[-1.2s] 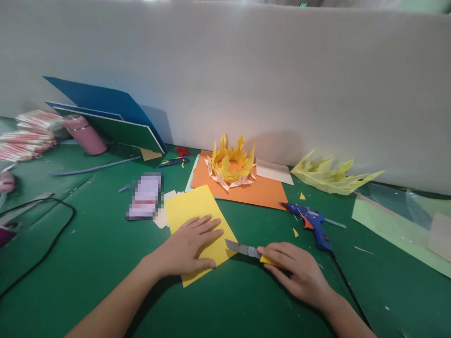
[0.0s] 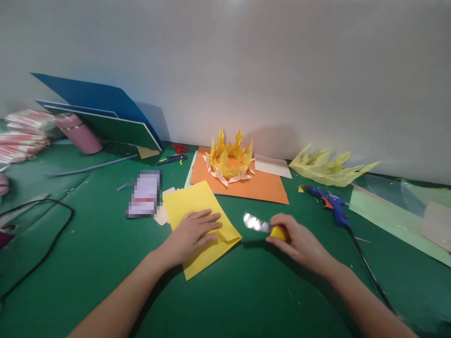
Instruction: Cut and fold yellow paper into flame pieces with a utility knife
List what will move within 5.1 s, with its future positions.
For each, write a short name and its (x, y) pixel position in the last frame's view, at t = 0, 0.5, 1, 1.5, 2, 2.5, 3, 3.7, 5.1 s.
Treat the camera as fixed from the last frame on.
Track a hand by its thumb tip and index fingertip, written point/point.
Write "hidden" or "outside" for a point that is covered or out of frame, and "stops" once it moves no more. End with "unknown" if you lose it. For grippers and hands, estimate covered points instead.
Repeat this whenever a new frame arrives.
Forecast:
yellow utility knife: (277, 232) (267, 249) (271, 249) (264, 252) (264, 251) (269, 244) (259, 234) (246, 221) (231, 209)
left hand: (219, 236)/(223, 226) (217, 230)/(223, 225) (222, 235)/(224, 227) (222, 228)/(226, 220) (226, 233)/(227, 214) unknown
right hand: (270, 232)/(270, 227) (267, 251)/(260, 247) (269, 251)/(262, 242) (269, 258)/(256, 247) (267, 256)/(256, 246) (270, 252)/(259, 242) (258, 240)/(250, 231) (243, 224)/(237, 217) (227, 211)/(223, 204)

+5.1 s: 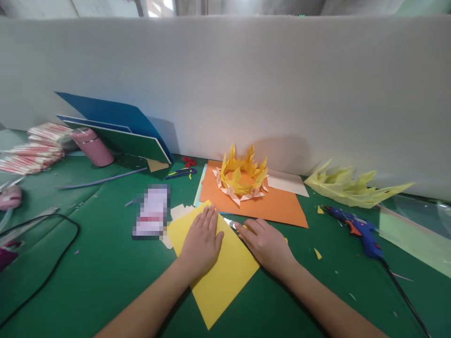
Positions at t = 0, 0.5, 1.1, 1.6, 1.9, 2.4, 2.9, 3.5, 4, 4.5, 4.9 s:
yellow utility knife: (247, 232) (242, 225) (238, 220) (235, 219) (236, 211) (288, 217) (304, 226) stops
yellow paper sheet: (212, 258) (212, 260) (211, 260) (212, 260) (212, 260) (211, 259) (220, 265) (238, 244) (239, 241) (247, 241) (246, 254)
left hand: (222, 231)/(218, 212) (221, 231)/(217, 212) (220, 231)/(217, 219) (220, 231)/(218, 218) (220, 231)/(218, 220) (217, 230)/(205, 211) (206, 221)/(215, 222) (205, 215)/(204, 218) (207, 215)/(205, 210) (208, 216)/(210, 217) (220, 219)/(222, 220)
right hand: (241, 233)/(236, 225) (236, 227)/(231, 219) (230, 223)/(224, 215) (227, 220)/(223, 211) (230, 216)/(226, 207) (284, 218)/(282, 213) (260, 236)/(250, 231) (267, 226)/(275, 230) (273, 223)/(267, 212) (293, 216)/(282, 198) (252, 235)/(259, 199)

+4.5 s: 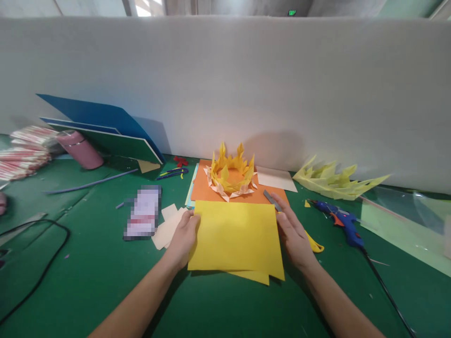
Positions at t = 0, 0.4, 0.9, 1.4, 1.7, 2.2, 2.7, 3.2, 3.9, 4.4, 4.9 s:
yellow paper sheet: (236, 238) (235, 249) (232, 244) (235, 244) (235, 243) (235, 244) (234, 244) (235, 243) (236, 242) (223, 240) (223, 241)
left hand: (198, 215)/(201, 216) (209, 218)/(213, 219) (224, 228)/(213, 217) (226, 232)/(216, 227) (223, 230)/(212, 226) (220, 227)/(211, 226) (215, 227)/(215, 228) (222, 235)/(219, 219) (225, 237)/(220, 217) (209, 234)/(211, 218) (208, 234)/(210, 219)
right hand: (278, 212)/(269, 195) (239, 231)/(248, 197) (263, 219)/(276, 197) (232, 236)/(229, 232) (232, 233)/(229, 228) (232, 231)/(228, 229) (231, 233)/(228, 230) (232, 230)/(229, 228) (233, 229)/(230, 226) (234, 237)/(227, 225) (229, 243)/(218, 239)

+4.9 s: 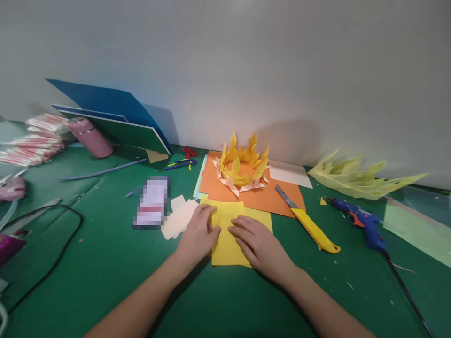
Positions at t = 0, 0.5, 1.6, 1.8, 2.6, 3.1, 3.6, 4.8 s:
yellow utility knife: (303, 218) (303, 218) (303, 218) (303, 218) (303, 218) (303, 218) (303, 216) (278, 226)
yellow paper sheet: (230, 234) (229, 234) (234, 235) (234, 234) (229, 240) (229, 241) (224, 242) (213, 220)
left hand: (215, 226)/(218, 211) (217, 229)/(214, 220) (224, 234)/(235, 233) (220, 236)/(234, 233) (226, 231)/(235, 219) (221, 229)/(231, 218) (231, 234)/(225, 210) (219, 216)/(224, 207)
right hand: (238, 237)/(226, 231) (237, 238)/(226, 231) (239, 237)/(243, 228) (238, 237)/(243, 227) (238, 245)/(243, 237) (256, 262)/(267, 277) (297, 220)/(295, 208) (290, 233)/(268, 225)

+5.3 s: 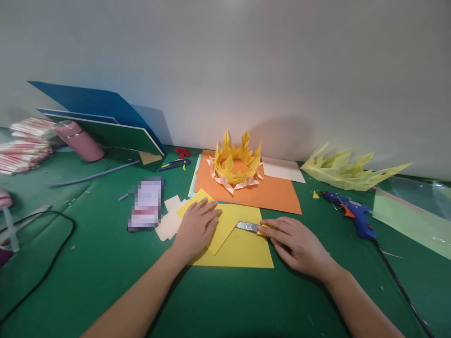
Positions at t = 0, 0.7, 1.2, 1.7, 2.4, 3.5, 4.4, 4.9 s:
yellow utility knife: (268, 231) (268, 237) (268, 235) (265, 231) (262, 231) (251, 222) (235, 215) (260, 203)
yellow paper sheet: (209, 222) (208, 229) (208, 229) (208, 230) (216, 239) stops
left hand: (216, 217)/(221, 213) (221, 222)/(223, 214) (220, 222)/(222, 214) (221, 223)/(221, 213) (220, 223)/(220, 218) (216, 224)/(215, 226) (216, 225)/(215, 224) (216, 225)/(224, 212)
right hand: (274, 238)/(256, 230) (267, 243)/(251, 235) (271, 241)/(256, 234) (262, 236)/(248, 229) (256, 234)/(242, 228) (247, 226)/(232, 219) (233, 222)/(220, 212) (264, 213)/(248, 198)

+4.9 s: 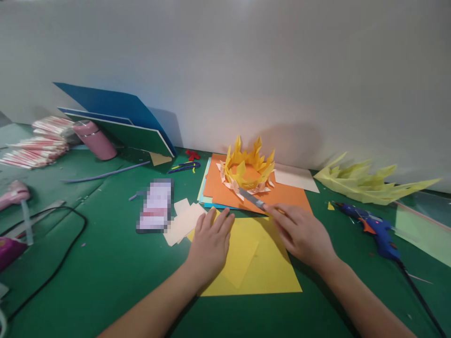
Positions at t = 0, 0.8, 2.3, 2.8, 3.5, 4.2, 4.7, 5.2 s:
yellow utility knife: (276, 212) (304, 222) stops
yellow paper sheet: (228, 249) (229, 251) (245, 278) stops
yellow paper sheet: (260, 261) (260, 261) (244, 249) (233, 252) (247, 232) (241, 235) (244, 235) (250, 232)
left hand: (225, 231)/(233, 218) (223, 229)/(226, 227) (225, 225)/(220, 219) (171, 198)/(215, 198) (229, 232)/(237, 217) (227, 223)/(236, 216) (240, 234)/(234, 222) (235, 225)/(227, 221)
right hand: (277, 222)/(261, 205) (265, 238)/(259, 224) (276, 280)/(256, 277) (252, 288)/(235, 283) (272, 242)/(279, 238) (255, 245)/(247, 219) (248, 241)/(245, 213) (253, 234)/(252, 211)

